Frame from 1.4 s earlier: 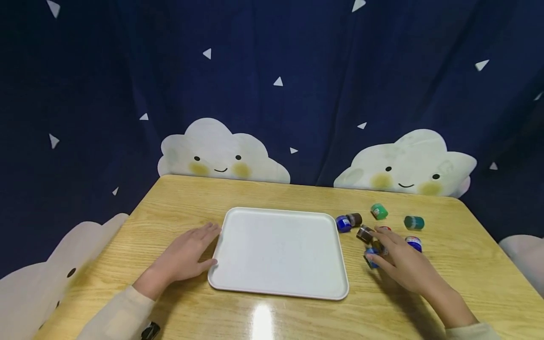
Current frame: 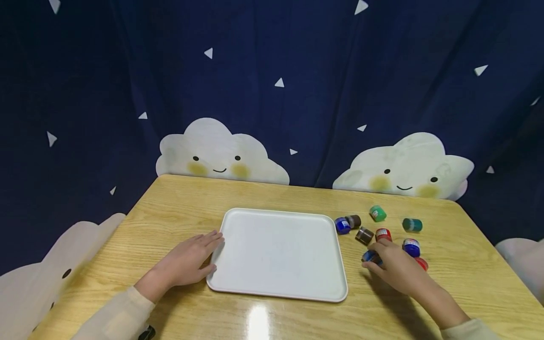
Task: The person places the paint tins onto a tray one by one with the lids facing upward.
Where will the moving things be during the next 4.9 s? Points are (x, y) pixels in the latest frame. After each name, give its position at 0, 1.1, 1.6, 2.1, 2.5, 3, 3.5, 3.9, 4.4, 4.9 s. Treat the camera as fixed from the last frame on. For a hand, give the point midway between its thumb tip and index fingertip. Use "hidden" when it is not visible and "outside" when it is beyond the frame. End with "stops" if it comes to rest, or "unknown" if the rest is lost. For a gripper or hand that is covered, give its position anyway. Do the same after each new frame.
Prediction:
light blue paint tin: (370, 258) (362, 257) (361, 257) (360, 256) (359, 256) (357, 250) (350, 244) (342, 241) (330, 240) (315, 238)
right hand: (366, 257) (357, 258) (355, 259) (355, 261) (353, 261) (351, 252) (345, 246) (339, 243) (327, 240) (313, 238)

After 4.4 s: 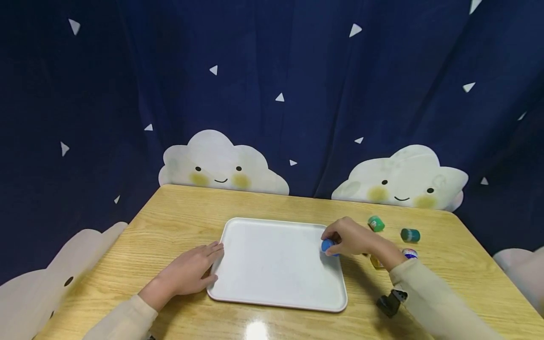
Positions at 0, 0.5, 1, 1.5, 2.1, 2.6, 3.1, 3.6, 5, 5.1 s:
light blue paint tin: (329, 247) (315, 246) (304, 245) (290, 246) (273, 240) (263, 237) (255, 238) stops
right hand: (326, 247) (312, 246) (301, 246) (287, 246) (271, 241) (261, 235) (256, 237) (255, 236) (288, 240) (293, 240)

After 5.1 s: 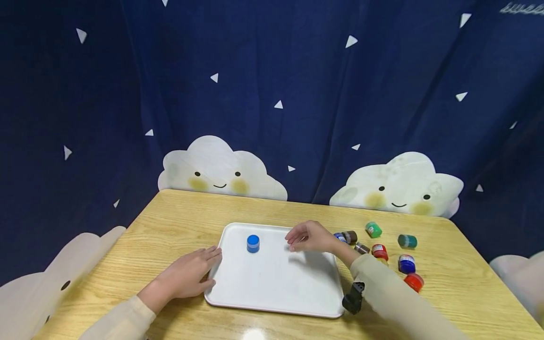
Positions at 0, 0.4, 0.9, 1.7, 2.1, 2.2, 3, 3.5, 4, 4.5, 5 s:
brown paint tin: (361, 248) (361, 248) (361, 248) (361, 248) (360, 250) (360, 250) (357, 249) (354, 251) (344, 250) (333, 250) (321, 248)
right hand: (291, 245) (315, 245) (341, 244) (361, 247) (358, 250) (357, 250) (354, 255) (352, 255) (342, 254) (332, 252) (320, 249)

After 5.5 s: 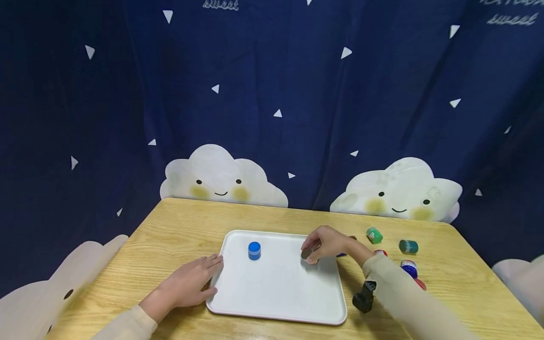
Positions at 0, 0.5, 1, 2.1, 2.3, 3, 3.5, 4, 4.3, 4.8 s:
brown paint tin: (308, 254) (297, 251) (286, 250) (272, 251) stops
right hand: (308, 256) (297, 252) (287, 248) (271, 250) (272, 250) (272, 250) (272, 250) (294, 251) (313, 247) (346, 250)

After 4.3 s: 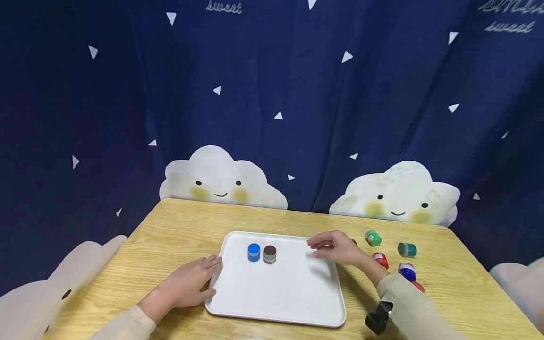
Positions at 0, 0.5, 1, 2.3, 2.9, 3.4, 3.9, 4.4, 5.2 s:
yellow paint tin: (379, 274) (379, 274) (379, 274) (370, 281) (360, 271) (339, 262) (321, 260) (310, 259) (290, 256)
right hand: (313, 249) (346, 253) (371, 264) (368, 281) (358, 270) (338, 263) (321, 261) (310, 260) (290, 257)

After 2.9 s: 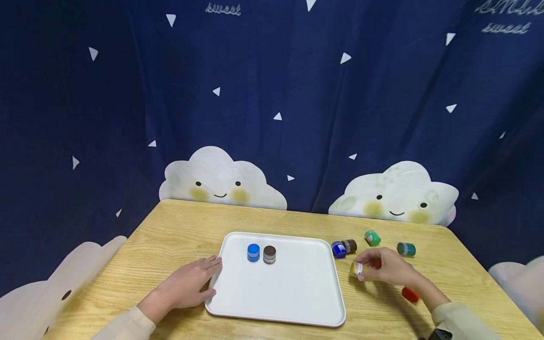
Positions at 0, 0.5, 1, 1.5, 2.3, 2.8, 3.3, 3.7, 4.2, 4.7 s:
yellow paint tin: (360, 270) (338, 261) (321, 260) (309, 259) (290, 256) stops
right hand: (358, 269) (338, 263) (321, 261) (310, 260) (289, 257) (285, 258) (287, 257) (301, 254) (330, 248) (336, 248)

